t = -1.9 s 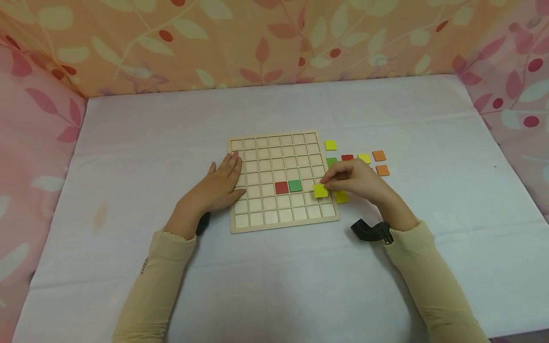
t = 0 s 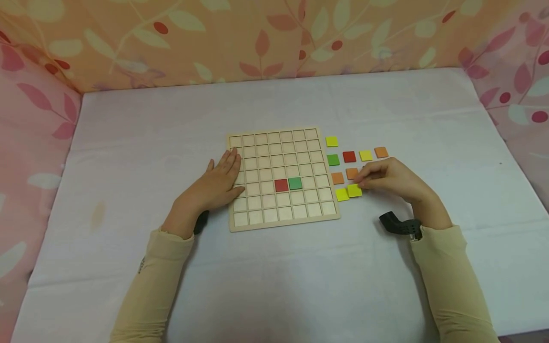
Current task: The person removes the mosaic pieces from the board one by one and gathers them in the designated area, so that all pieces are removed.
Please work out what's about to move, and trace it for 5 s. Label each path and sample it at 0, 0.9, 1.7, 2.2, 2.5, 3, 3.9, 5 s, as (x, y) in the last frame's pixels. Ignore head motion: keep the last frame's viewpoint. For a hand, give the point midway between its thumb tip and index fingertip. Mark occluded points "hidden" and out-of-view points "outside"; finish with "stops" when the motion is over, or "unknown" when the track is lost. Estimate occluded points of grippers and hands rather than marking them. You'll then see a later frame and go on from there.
right hand: (357, 184) (360, 186) (361, 186) (360, 183) (348, 180) (325, 181) (290, 183) (282, 187)

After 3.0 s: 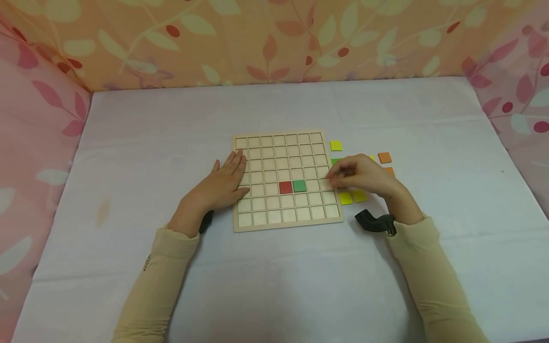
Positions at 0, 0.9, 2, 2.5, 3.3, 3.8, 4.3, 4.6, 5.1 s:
red square mosaic tile: (286, 188) (286, 188) (286, 188) (285, 188) (288, 181) (290, 183) (299, 184) (307, 183) (319, 181)
right hand: (329, 183) (295, 185) (286, 189) (285, 189) (290, 183) (293, 183) (301, 183) (309, 183) (322, 181)

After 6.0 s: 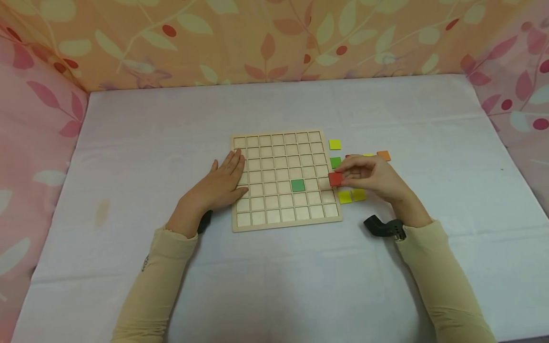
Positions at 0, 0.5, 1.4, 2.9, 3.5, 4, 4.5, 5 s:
red square mosaic tile: (336, 179) (349, 180) (371, 186) (376, 191) stops
right hand: (339, 180) (353, 180) (375, 185) (381, 193) (381, 186) (361, 181) (317, 179) (304, 182)

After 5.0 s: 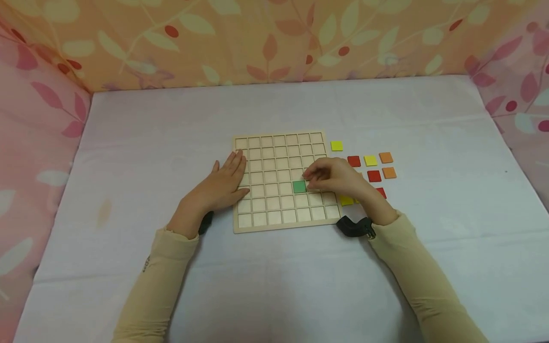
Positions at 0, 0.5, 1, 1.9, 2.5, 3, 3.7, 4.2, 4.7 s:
green square mosaic tile: (299, 187) (300, 187) (300, 188) (301, 187) (304, 187) (319, 186) (333, 185) (339, 186) (346, 187)
right hand: (305, 184) (302, 187) (302, 187) (303, 185) (306, 185) (322, 183) (337, 183) (342, 183) (349, 183)

